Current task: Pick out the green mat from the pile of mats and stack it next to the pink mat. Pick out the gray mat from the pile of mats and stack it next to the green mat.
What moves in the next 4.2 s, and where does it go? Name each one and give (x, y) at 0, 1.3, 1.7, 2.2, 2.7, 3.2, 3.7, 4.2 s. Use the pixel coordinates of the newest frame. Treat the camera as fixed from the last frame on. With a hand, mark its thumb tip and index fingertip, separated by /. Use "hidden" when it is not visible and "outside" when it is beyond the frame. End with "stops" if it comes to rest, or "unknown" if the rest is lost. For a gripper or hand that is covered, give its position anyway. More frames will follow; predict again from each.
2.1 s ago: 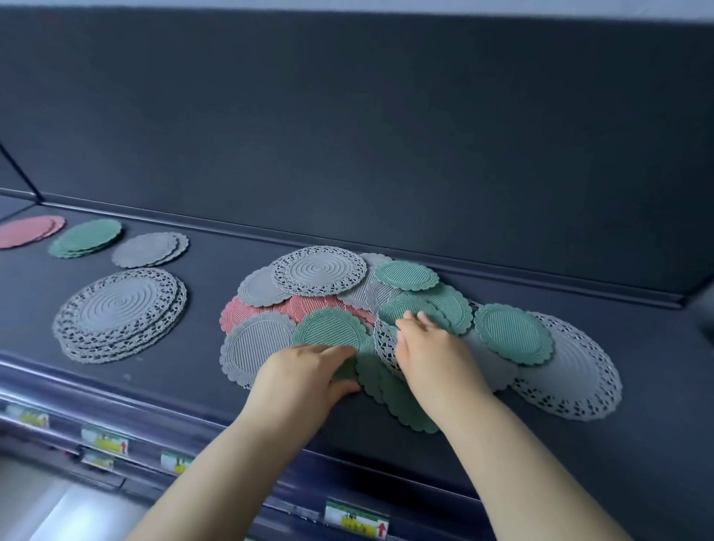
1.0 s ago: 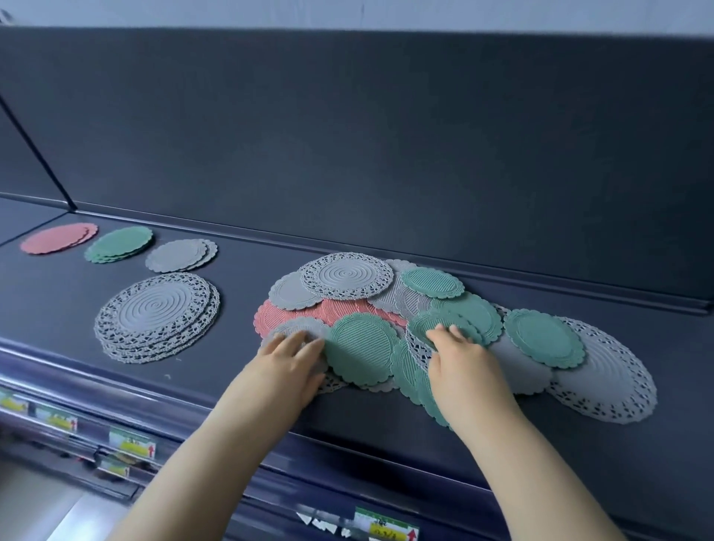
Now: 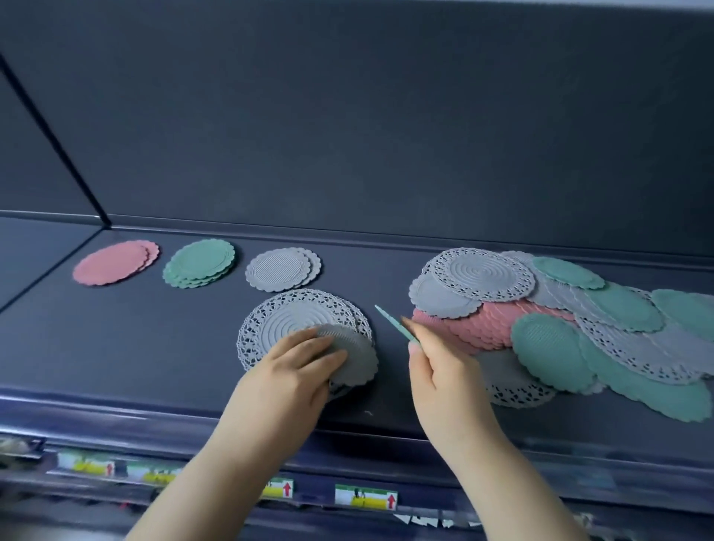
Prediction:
small green scalloped mat: (399, 326) (231, 251) (187, 256) stops
small gray scalloped mat: (339, 355) (146, 266) (86, 262) (93, 248) (269, 264) stops
left hand: (316, 371)/(338, 354) (119, 273)/(146, 267) (48, 266)/(83, 259) (60, 252)/(98, 251) (249, 274)/(275, 255) (262, 295)/(284, 286) (451, 416)/(454, 395) (434, 375)/(435, 361)
right hand: (411, 344)/(395, 317) (232, 249)/(223, 225) (186, 265)/(162, 243) (162, 256)/(179, 235) (258, 293)/(266, 272) (281, 303)/(294, 270) (524, 401)/(523, 353) (511, 325)/(505, 297)

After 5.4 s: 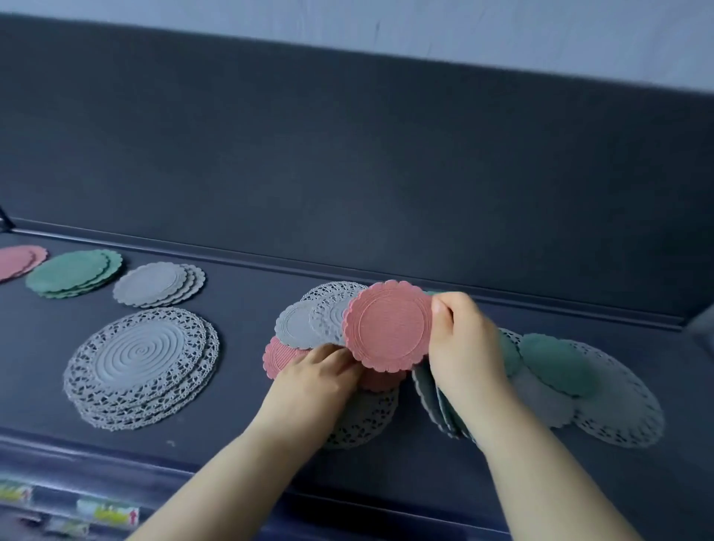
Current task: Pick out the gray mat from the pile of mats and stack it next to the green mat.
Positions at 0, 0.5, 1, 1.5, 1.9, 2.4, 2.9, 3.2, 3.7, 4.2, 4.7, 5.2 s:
small pink scalloped mat: (389, 326) (442, 331) (443, 327) (401, 306) (218, 288) (157, 296) (134, 302) (54, 268) (5, 252) outside stops
small pink scalloped mat: (292, 357) (311, 359) (366, 332) (305, 343) (104, 305) (40, 300) (19, 298) outside outside hidden hidden hidden
left hand: (340, 406)/(356, 384) (334, 375)/(354, 357) (350, 340)/(361, 333) (298, 361)/(304, 350) (78, 313)/(98, 305) (8, 309)/(32, 298) outside/(15, 296) outside outside/(1, 263) outside outside outside
right hand: (442, 300)/(428, 305) (490, 332)/(476, 330) (480, 320)/(485, 320) (420, 303)/(416, 291) (219, 283)/(213, 273) (148, 296)/(144, 282) (120, 298)/(120, 296) (33, 260)/(21, 252) outside outside outside outside

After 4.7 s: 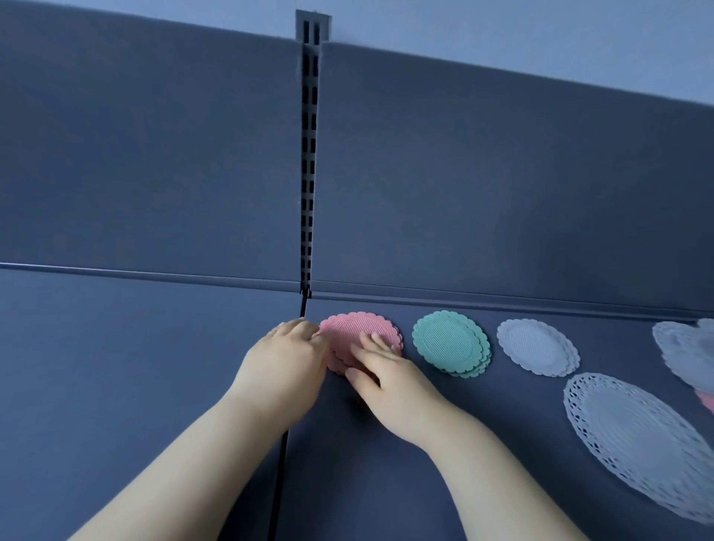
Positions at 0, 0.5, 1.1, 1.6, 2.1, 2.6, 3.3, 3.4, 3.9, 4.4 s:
small pink scalloped mat: outside outside outside outside outside outside outside outside outside (675, 370)
gray lace-edged round mat: outside outside outside outside outside outside outside outside outside (651, 442)
left hand: (313, 366)/(317, 359) (508, 413)/(494, 384) outside/(697, 425) outside outside outside outside outside outside (667, 495)/(679, 470)
right hand: (349, 361)/(349, 331) (546, 421)/(535, 356) outside outside outside outside outside outside outside outside

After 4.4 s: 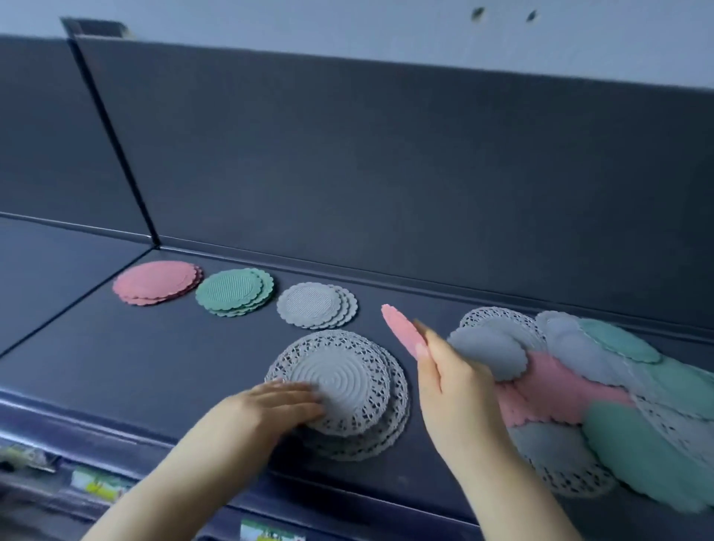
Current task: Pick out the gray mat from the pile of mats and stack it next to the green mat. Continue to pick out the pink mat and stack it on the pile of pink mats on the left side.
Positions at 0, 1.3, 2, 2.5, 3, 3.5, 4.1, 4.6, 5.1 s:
small pink scalloped mat: (405, 331) (338, 342) (155, 283) (160, 276) stops
gray lace-edged round mat: (330, 385) (324, 399) (318, 388) stops
left hand: (279, 416)/(323, 406) (289, 354)/(290, 362) (74, 277)/(100, 280) (86, 275)/(111, 281) (102, 293)/(131, 292) (280, 419)/(302, 393) (410, 406)/(415, 391) (562, 437)/(549, 422) (683, 485)/(639, 456)
right hand: (417, 341)/(406, 313) (330, 343)/(313, 322) (145, 258)/(132, 237) (96, 284)/(122, 256) (135, 288)/(163, 255) (440, 501)/(460, 423) (541, 447)/(547, 387) (687, 439)/(673, 386) outside/(707, 403)

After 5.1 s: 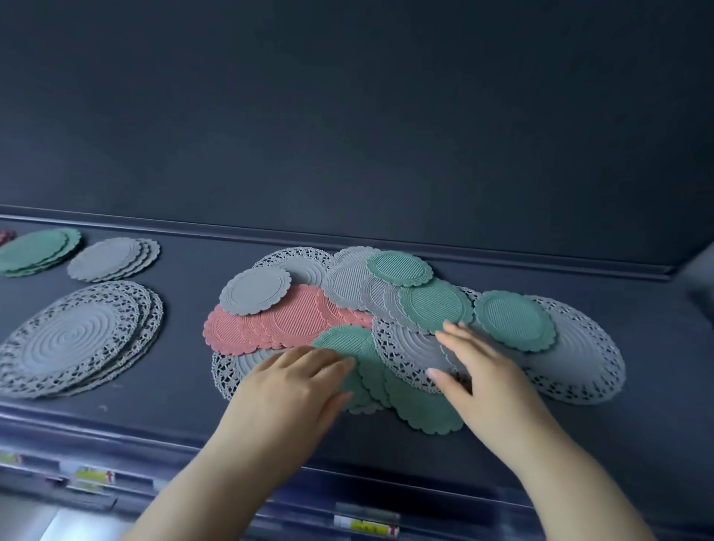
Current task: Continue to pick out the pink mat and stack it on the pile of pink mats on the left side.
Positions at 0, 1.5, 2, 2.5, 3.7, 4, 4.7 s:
small green scalloped mat: (435, 305) (444, 330) (504, 316) (455, 297) (174, 270) (151, 255) (49, 231)
small gray scalloped mat: (407, 309) (407, 309) (420, 319) (394, 310) (132, 256) stops
left hand: (347, 392)/(347, 372) (397, 382)/(392, 370) (414, 339)/(420, 317) (340, 339)/(379, 318) (106, 268)/(115, 266) (74, 271)/(106, 269) outside
right hand: (426, 366)/(428, 318) (461, 356)/(443, 343) (542, 333)/(532, 324) (481, 319)/(475, 311) (141, 273)/(146, 265) (116, 254)/(118, 247) outside/(2, 218)

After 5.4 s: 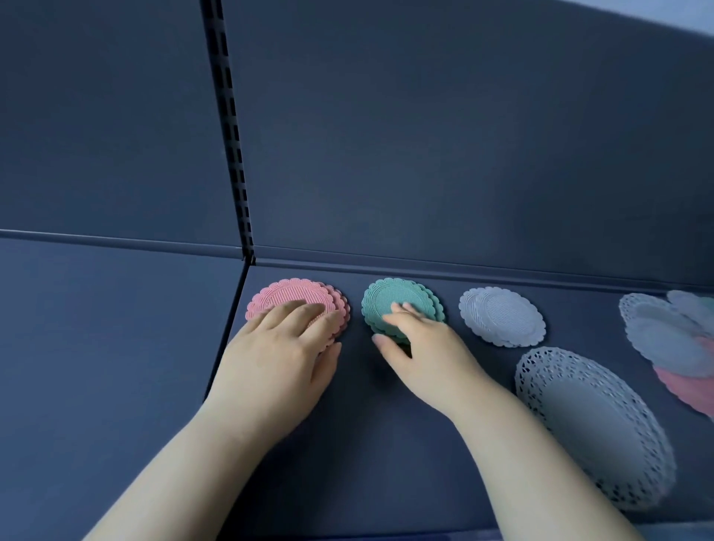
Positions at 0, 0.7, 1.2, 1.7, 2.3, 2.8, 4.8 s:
small green scalloped mat: (397, 308) (381, 303) stops
gray lace-edged round mat: outside outside outside outside outside outside (670, 415)
left hand: (329, 341)/(326, 323) (642, 495)/(605, 455) outside/(707, 441) outside outside outside (702, 466)/(685, 417)
right hand: (375, 329)/(379, 304) (706, 472)/(677, 396) outside outside outside outside outside

